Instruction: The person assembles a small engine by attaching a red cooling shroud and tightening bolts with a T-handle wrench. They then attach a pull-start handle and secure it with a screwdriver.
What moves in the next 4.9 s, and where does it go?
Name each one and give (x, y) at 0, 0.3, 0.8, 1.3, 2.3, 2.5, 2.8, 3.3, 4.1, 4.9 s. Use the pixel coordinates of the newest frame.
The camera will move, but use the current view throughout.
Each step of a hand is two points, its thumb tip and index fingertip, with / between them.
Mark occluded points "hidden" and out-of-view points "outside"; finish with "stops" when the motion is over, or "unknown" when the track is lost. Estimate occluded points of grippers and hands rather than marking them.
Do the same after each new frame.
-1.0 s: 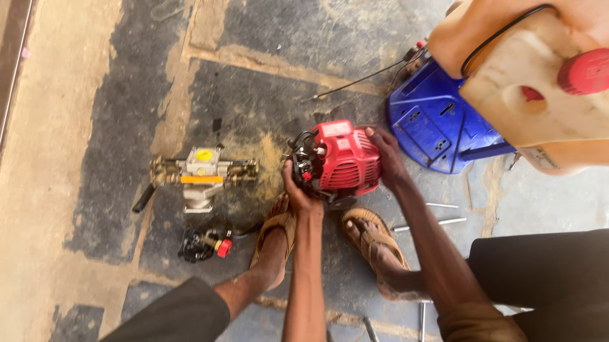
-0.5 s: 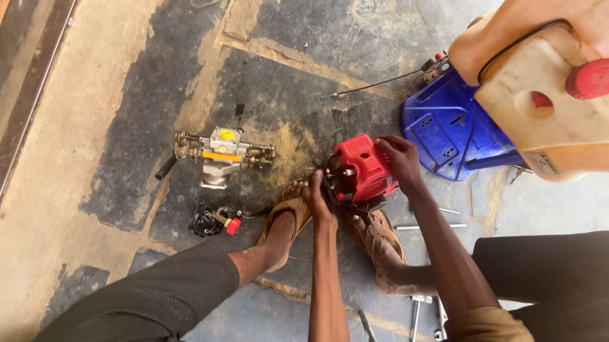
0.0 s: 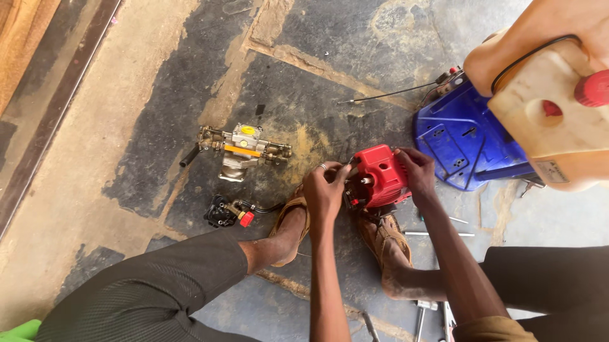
black spark plug cap with cable: (335, 175) (345, 182) (364, 185) (368, 187) (369, 189) (372, 185) (375, 182) (366, 177) (352, 186) (355, 184)
left hand: (345, 167)/(338, 167) (357, 178)/(353, 172) (365, 184)/(360, 178) (369, 191)/(354, 169) (372, 197)/(358, 162) (376, 190)/(361, 157) (380, 183)/(362, 153) (371, 174)/(360, 171) (347, 179)/(353, 176) (356, 178)/(356, 173)

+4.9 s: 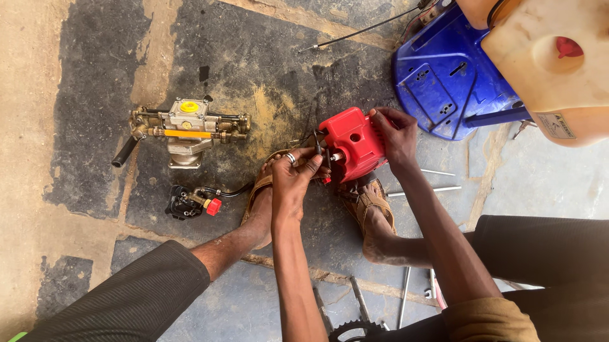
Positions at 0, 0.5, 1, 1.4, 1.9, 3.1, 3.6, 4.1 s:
black spark plug cap with cable: (322, 162) (332, 159) (335, 156) (336, 162) (336, 161) (332, 149) (328, 150) (319, 152)
left hand: (321, 156)/(321, 148) (327, 163)/(328, 152) (329, 159)/(326, 153) (336, 162)/(332, 154) (334, 167)/(327, 149) (333, 153)/(317, 112) (325, 148)/(322, 145) (318, 150)/(322, 147)

